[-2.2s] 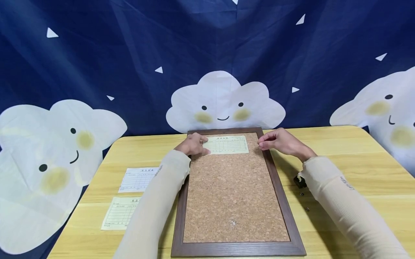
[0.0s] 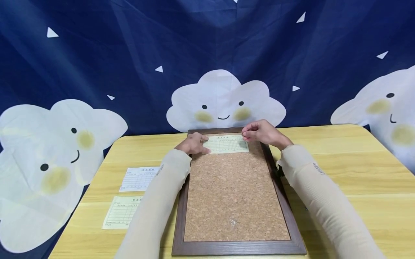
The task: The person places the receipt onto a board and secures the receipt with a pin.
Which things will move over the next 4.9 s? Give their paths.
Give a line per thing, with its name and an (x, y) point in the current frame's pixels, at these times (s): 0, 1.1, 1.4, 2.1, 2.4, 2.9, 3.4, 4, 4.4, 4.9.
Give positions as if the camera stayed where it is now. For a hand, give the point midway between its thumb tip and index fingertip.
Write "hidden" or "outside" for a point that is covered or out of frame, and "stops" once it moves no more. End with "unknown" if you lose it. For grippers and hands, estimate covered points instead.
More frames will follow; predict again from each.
small metal thumbtack: (243, 133) (236, 130) (233, 131) (230, 129) (229, 129) (228, 129) (227, 131) (226, 133) stops
right hand: (242, 135) (235, 132) (233, 131) (229, 129) (228, 128) (227, 128) (225, 130) (224, 133) stops

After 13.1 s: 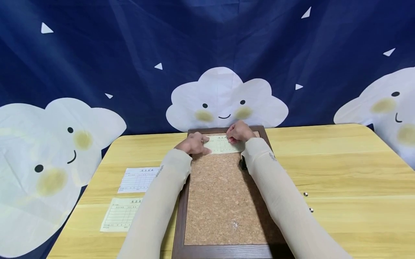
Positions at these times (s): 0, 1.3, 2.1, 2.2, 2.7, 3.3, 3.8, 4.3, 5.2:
left hand: (209, 145) (209, 145) (209, 144) (209, 144) (206, 143) (205, 142) (198, 142) (185, 148) (172, 156)
right hand: (227, 136) (228, 137) (229, 135) (231, 135) (234, 135) (244, 140) (252, 146) (261, 152) (276, 166)

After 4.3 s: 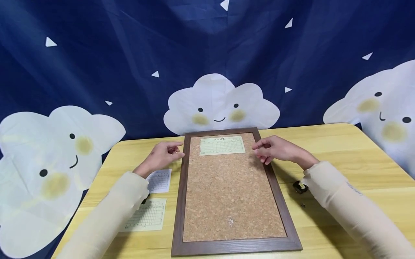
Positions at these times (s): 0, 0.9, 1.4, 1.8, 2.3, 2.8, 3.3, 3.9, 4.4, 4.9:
left hand: (182, 150) (170, 158) (164, 163) (160, 167) (153, 173) (144, 177) (137, 179) (129, 180) (127, 182) (127, 184)
right hand: (254, 151) (268, 164) (273, 170) (275, 175) (275, 180) (274, 185) stops

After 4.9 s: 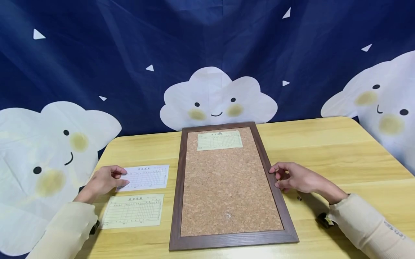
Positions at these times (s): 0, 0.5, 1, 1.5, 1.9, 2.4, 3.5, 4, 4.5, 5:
white paper receipt: (143, 178) (143, 178) (143, 178) (142, 178) (143, 178) (143, 178) (136, 165) (148, 161) (156, 160) (159, 160)
left hand: (124, 180) (124, 180) (124, 180) (123, 180) (123, 180) (124, 181) (115, 165) (126, 162) (134, 160) (138, 160)

